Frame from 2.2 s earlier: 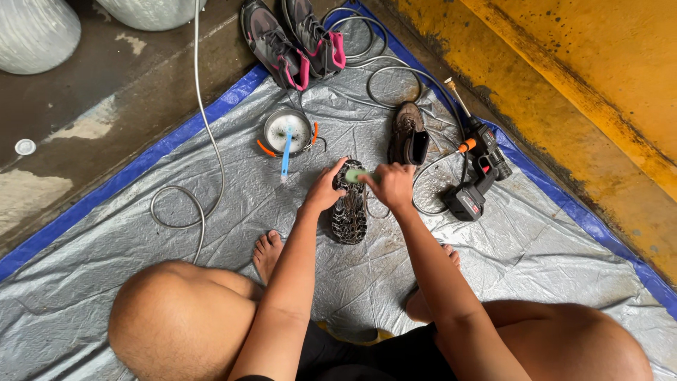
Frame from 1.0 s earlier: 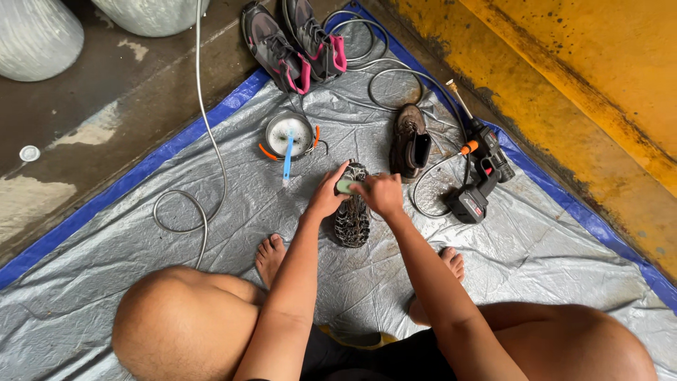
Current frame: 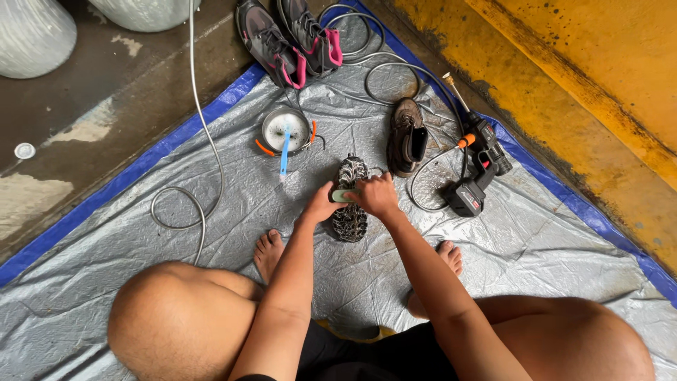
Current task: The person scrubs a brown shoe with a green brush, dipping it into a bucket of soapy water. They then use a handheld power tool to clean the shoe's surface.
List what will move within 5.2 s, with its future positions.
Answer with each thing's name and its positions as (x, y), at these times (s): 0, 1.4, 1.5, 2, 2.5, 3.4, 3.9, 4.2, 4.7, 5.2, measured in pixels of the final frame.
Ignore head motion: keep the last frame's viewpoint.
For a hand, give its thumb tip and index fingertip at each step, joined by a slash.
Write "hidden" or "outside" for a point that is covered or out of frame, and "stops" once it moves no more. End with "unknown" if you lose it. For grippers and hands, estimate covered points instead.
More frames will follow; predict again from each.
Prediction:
brown hiking shoe: (351, 200) (353, 200) (353, 200) (352, 200) (352, 199) (353, 182) (352, 169) (357, 180) (346, 180) (342, 181)
green scrub brush: (347, 196) (364, 190) (362, 196) (364, 192) (367, 195) (385, 153) (394, 152) (391, 146) (374, 156) (355, 161)
left hand: (351, 207)/(338, 193) (347, 204)/(339, 189) (346, 204)/(338, 189) (346, 203)/(338, 187) (346, 203)/(336, 187) (338, 157)/(343, 150) (347, 176)/(341, 158) (369, 186)/(367, 150) (369, 191)/(349, 163) (363, 188)/(344, 163)
right hand: (345, 196)/(360, 194) (364, 190)/(380, 191) (362, 197)/(379, 199) (364, 191)/(381, 190) (369, 194)/(385, 194) (362, 163)/(368, 164) (372, 166)/(375, 158) (377, 152)/(383, 145) (361, 163)/(368, 155) (352, 170)/(354, 159)

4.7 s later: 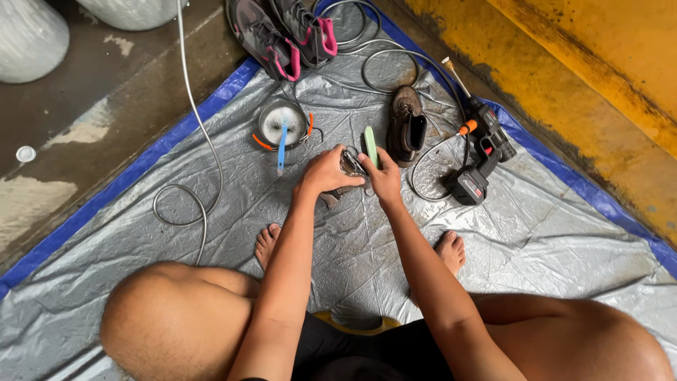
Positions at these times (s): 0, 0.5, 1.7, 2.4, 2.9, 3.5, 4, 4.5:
brown hiking shoe: (344, 173) (340, 174) (343, 168) (346, 174) (347, 171) (356, 176) (360, 177) (360, 183)
green scrub brush: (371, 147) (352, 154) (366, 167) (356, 153) (360, 150) (363, 156) (375, 154) (382, 160)
left hand: (366, 183)/(347, 156) (361, 181)/(341, 155) (354, 170)/(331, 139) (361, 164)/(341, 147) (361, 169)/(339, 145) (369, 186)/(360, 157) (371, 199)/(365, 154) (365, 205)/(363, 167)
right hand: (359, 155)/(366, 147) (349, 163)/(351, 152) (367, 171)/(370, 160) (355, 154)/(368, 167) (359, 150)/(372, 165) (360, 153)/(385, 151) (371, 146)/(380, 164) (379, 155)/(392, 171)

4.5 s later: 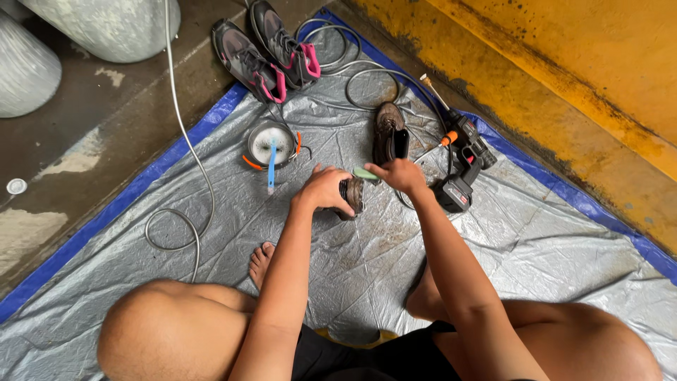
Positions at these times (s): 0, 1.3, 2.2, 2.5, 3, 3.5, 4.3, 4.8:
brown hiking shoe: (348, 196) (332, 184) (326, 186) (319, 186) (331, 166) (319, 184) (315, 174) (313, 174)
green scrub brush: (368, 174) (347, 182) (338, 171) (363, 190) (375, 190) (353, 193) (365, 206) (365, 206)
left hand: (353, 218)/(350, 180) (331, 198)/(330, 160) (334, 204)/(332, 164) (331, 188)/(315, 159) (300, 163)/(312, 184) (304, 211)/(309, 226) (301, 179)/(297, 169) (294, 188)/(287, 181)
right hand: (364, 168)/(378, 183) (351, 181)/(357, 200) (344, 167)/(352, 191) (361, 196)/(366, 207) (372, 201)/(370, 209) (353, 197)/(363, 196) (322, 192)/(323, 179) (335, 191)/(337, 180)

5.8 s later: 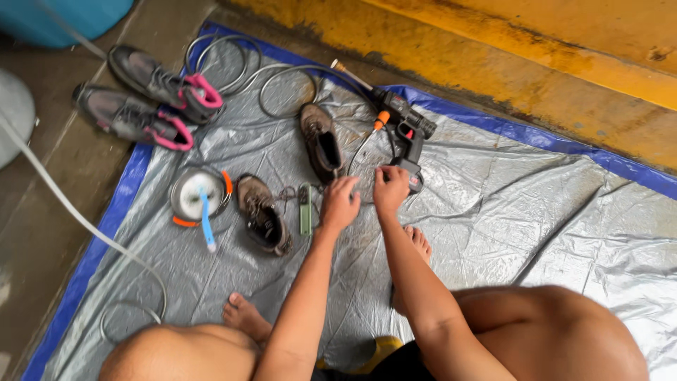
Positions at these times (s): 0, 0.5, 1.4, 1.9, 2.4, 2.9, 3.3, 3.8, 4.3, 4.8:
brown hiking shoe: (262, 214) (262, 214) (262, 214) (301, 184) (303, 187) (299, 186) (299, 185) (299, 185) (302, 192) (302, 193)
black cordless pressure washer gun: (407, 127) (380, 145) (360, 123) (343, 177) (368, 184) (400, 188) (402, 178) (395, 173) (375, 166) (347, 159)
left hand: (358, 192)/(361, 179) (380, 220)/(366, 177) (334, 171)/(330, 153) (315, 183)/(316, 175) (316, 190)/(315, 178) (332, 196)/(330, 182) (341, 208)/(336, 195) (329, 197)/(331, 189) (307, 208)/(302, 200) (294, 191)/(291, 173)
right hand: (378, 167)/(381, 168) (374, 169)/(394, 153) (350, 124)/(357, 112) (353, 175)/(341, 159) (363, 179)/(362, 173) (372, 183)/(377, 173) (392, 180)/(385, 173) (392, 180)/(384, 172) (379, 179)/(379, 169) (367, 179)/(364, 165)

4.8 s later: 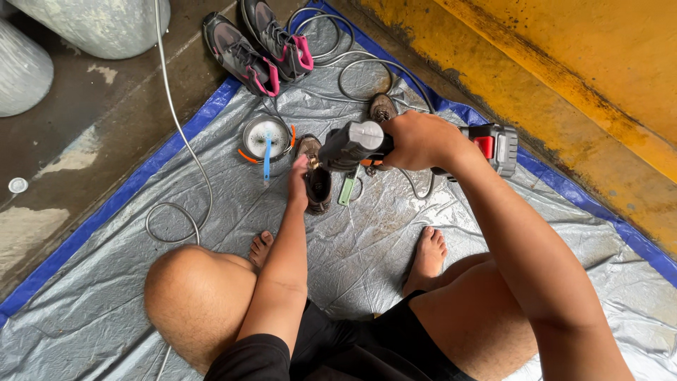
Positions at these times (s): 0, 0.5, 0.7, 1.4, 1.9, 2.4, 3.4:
black cordless pressure washer gun: (383, 146) (377, 148) (379, 139) (379, 134) (391, 129) (404, 138) (411, 139)
left hand: (305, 171)/(303, 153) (303, 154)/(310, 149) (306, 165)/(308, 162) (319, 168)/(312, 165) (311, 164)/(314, 168) (315, 164)/(313, 168) (325, 174)/(324, 175)
right hand: (384, 164)/(382, 149) (376, 164)/(375, 152) (378, 156)/(384, 143) (378, 150)/(382, 136) (388, 151)/(395, 136) (399, 161)/(411, 143) (409, 161)/(419, 146)

